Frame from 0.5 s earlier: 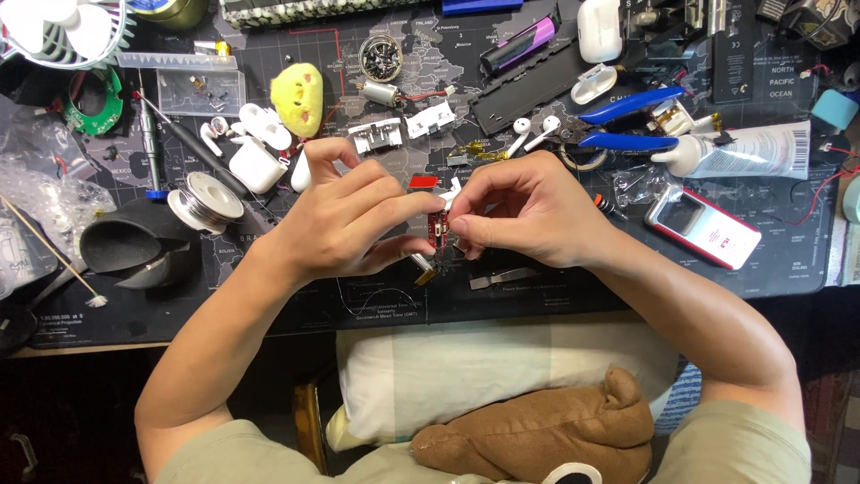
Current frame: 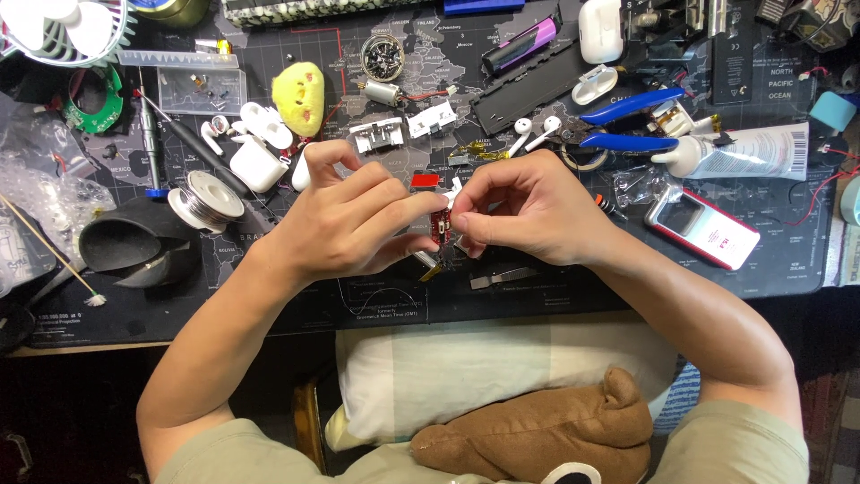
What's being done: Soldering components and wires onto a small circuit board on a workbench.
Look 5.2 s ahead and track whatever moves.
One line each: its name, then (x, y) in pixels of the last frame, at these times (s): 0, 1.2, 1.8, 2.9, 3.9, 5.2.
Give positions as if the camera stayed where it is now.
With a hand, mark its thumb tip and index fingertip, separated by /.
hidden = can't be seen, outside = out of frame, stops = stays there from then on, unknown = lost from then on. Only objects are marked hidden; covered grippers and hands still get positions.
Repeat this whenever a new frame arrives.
small red circuit board with wired battery: (439, 225) (440, 223) (443, 225) (445, 228) (444, 228) (456, 247)
left hand: (441, 236)/(438, 196) (441, 229)/(439, 192) (443, 231)/(442, 195) (443, 235)/(445, 196) (443, 234)/(443, 198) (452, 245)/(458, 223)
right hand: (452, 230)/(456, 225) (456, 227)/(456, 222) (454, 230)/(453, 222) (452, 232)/(454, 225) (452, 203)/(439, 212) (455, 197)/(450, 206)

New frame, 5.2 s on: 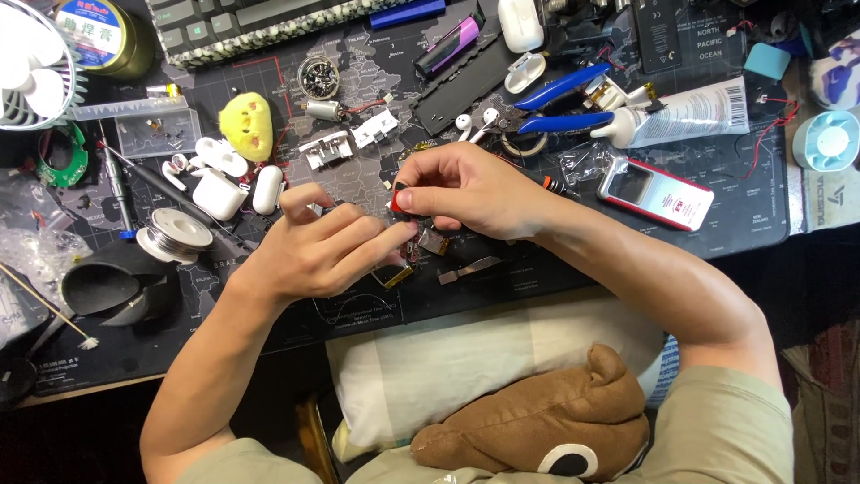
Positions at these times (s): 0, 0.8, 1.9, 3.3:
small red circuit board with wired battery: (408, 247) (392, 236) (388, 229) (390, 226)
left hand: (405, 246)/(407, 224) (394, 243)/(387, 209) (390, 240)/(382, 204) (390, 229)/(384, 203)
right hand: (401, 200)/(400, 209) (406, 244)/(404, 241) (403, 233)/(403, 232) (405, 229)/(403, 229)

